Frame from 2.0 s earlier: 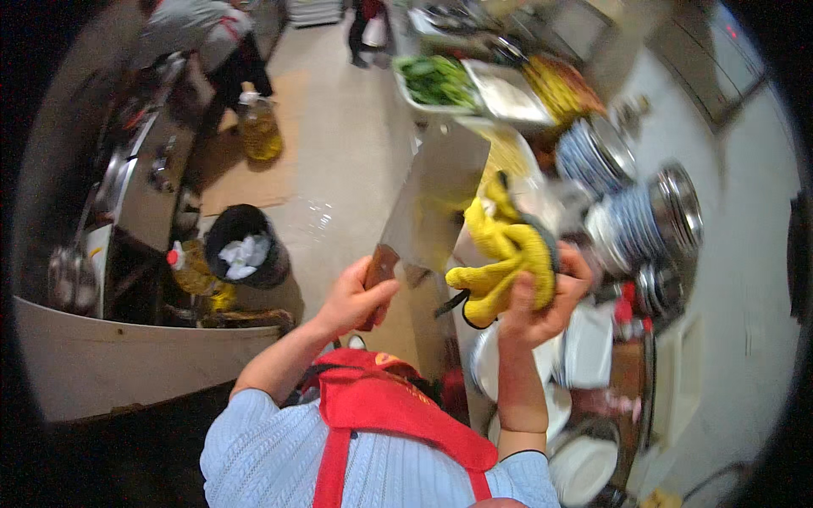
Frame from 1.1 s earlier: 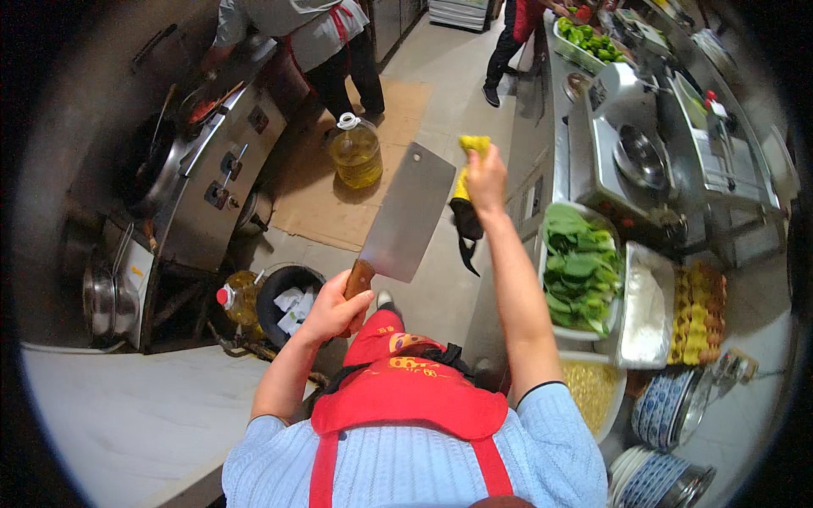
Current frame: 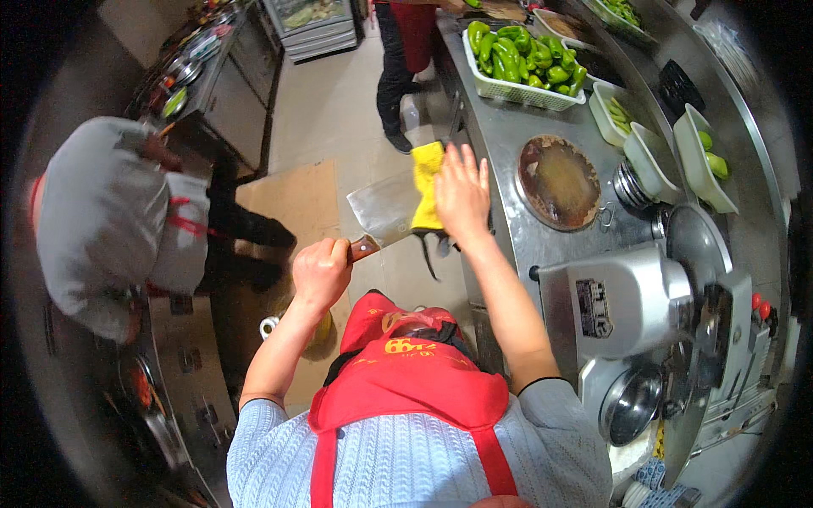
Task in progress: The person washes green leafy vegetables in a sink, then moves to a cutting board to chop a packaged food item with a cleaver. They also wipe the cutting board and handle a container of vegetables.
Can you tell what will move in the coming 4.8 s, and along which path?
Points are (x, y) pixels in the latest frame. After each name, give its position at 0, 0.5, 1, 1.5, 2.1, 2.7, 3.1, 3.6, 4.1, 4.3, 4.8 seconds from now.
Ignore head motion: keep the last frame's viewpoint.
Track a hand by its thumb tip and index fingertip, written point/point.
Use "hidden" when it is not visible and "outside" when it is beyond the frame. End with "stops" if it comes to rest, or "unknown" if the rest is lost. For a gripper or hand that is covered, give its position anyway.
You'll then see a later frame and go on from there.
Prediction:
cleaver with wooden handle: (391, 207) (462, 122) (549, 133) (554, 139) (558, 145) (556, 138) (556, 139) (557, 138) (602, 183) (595, 180) (575, 200)
yellow and gray cloth: (429, 190) (575, 213) (585, 208) (549, 194) (599, 213) (492, 193) (568, 192) (528, 248) (540, 271) stops
left hand: (345, 252)/(342, 253) (403, 139)/(406, 129) (518, 162)/(511, 148) (518, 164)/(515, 152) (520, 165)/(515, 154) (522, 162)/(515, 152) (518, 162)/(515, 151) (521, 162)/(516, 150) (548, 170)/(546, 171) (607, 145)/(599, 154) (623, 145)/(623, 147)
right hand: (438, 178)/(447, 154) (592, 203)/(593, 209) (581, 195)/(598, 197) (541, 167)/(542, 154) (604, 209)/(611, 198) (504, 189)/(512, 178) (566, 178)/(571, 168) (531, 230)/(536, 227) (563, 186)/(566, 187) (568, 203)/(585, 208) (548, 222)/(568, 225)

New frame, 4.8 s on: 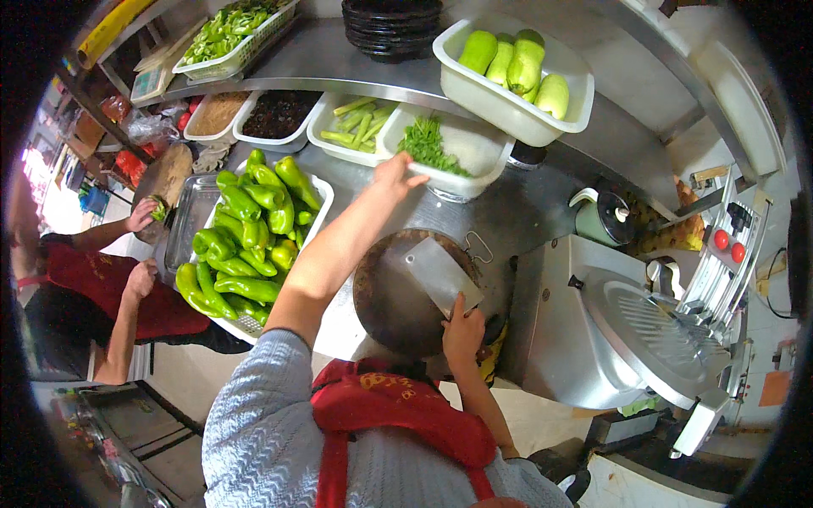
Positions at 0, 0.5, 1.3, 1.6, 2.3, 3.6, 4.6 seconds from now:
cleaver with wooden handle: (442, 278) (436, 292) (423, 323) stops
white plastic tub: (445, 147) (329, 246) (291, 298) (292, 312) (224, 284) (218, 290) (201, 303)
bunch of cilantro: (429, 145) (352, 254) (324, 282) (333, 280) (455, 292) (339, 328) (339, 328)
loose cilantro sprig: hidden hidden hidden hidden (344, 268) (339, 295) (347, 270)
left hand: (409, 159)/(408, 155) (340, 300)/(340, 295) (337, 325)/(340, 321) (337, 325)/(338, 316) (292, 271)/(294, 270) (315, 300)/(313, 294) (312, 302)/(305, 292)
right hand: (447, 320)/(463, 300) (380, 246)/(396, 228) (306, 269)/(306, 255) (322, 257)/(332, 235) (482, 264)/(474, 260) (323, 290)/(319, 287) (381, 235)/(391, 236)

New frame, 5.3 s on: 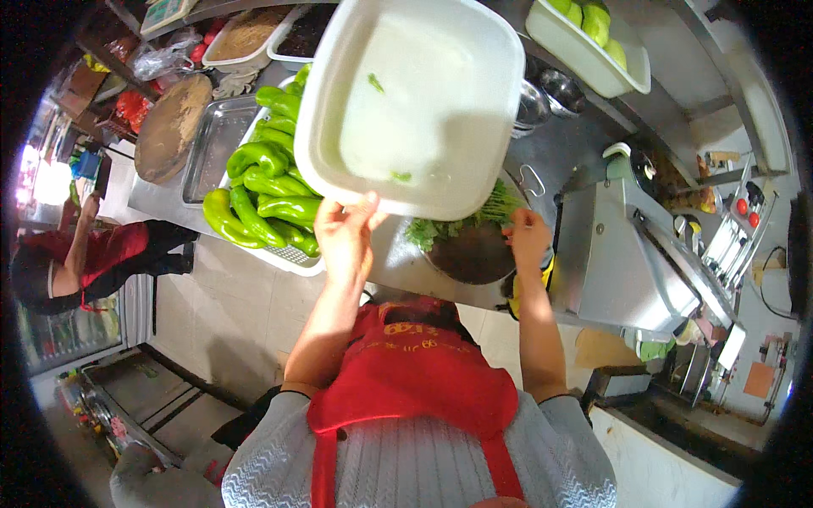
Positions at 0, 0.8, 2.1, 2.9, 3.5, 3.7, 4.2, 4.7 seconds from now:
white plastic tub: (410, 104) (444, 123) (432, 122) hidden hidden hidden hidden hidden
left hand: (367, 197)/(358, 186) (403, 217)/(393, 204) (386, 226)/(380, 209) (457, 259)/(470, 250) (460, 230)/(463, 226) (460, 231)/(463, 227) (473, 212)/(477, 207) (462, 176)/(467, 171)
right hand: (515, 212)/(517, 212) (447, 189)/(451, 188) (505, 232)/(499, 225) unknown

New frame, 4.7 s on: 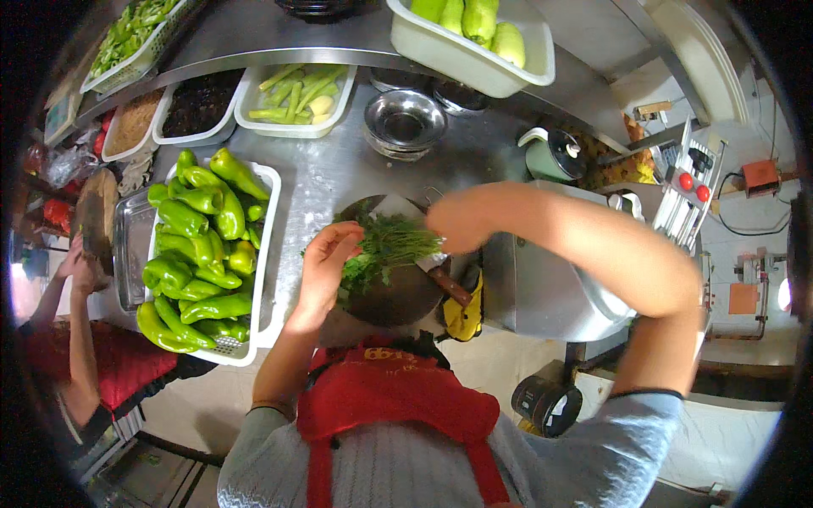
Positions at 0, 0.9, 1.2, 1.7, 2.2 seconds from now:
steel bowl: (405, 121) (423, 122) (434, 111) (419, 121) (409, 117)
steel bowl: (403, 149) (411, 144) (399, 125) (349, 153) (340, 191)
left hand: (353, 238)/(358, 229) (385, 147)/(388, 150) (378, 134)/(372, 136) (302, 181)/(297, 178) (278, 190)/(283, 190)
right hand: (457, 244)/(467, 235) (448, 140)/(451, 142) (466, 120)/(460, 126) (443, 131)/(441, 136) (376, 200)/(382, 194)

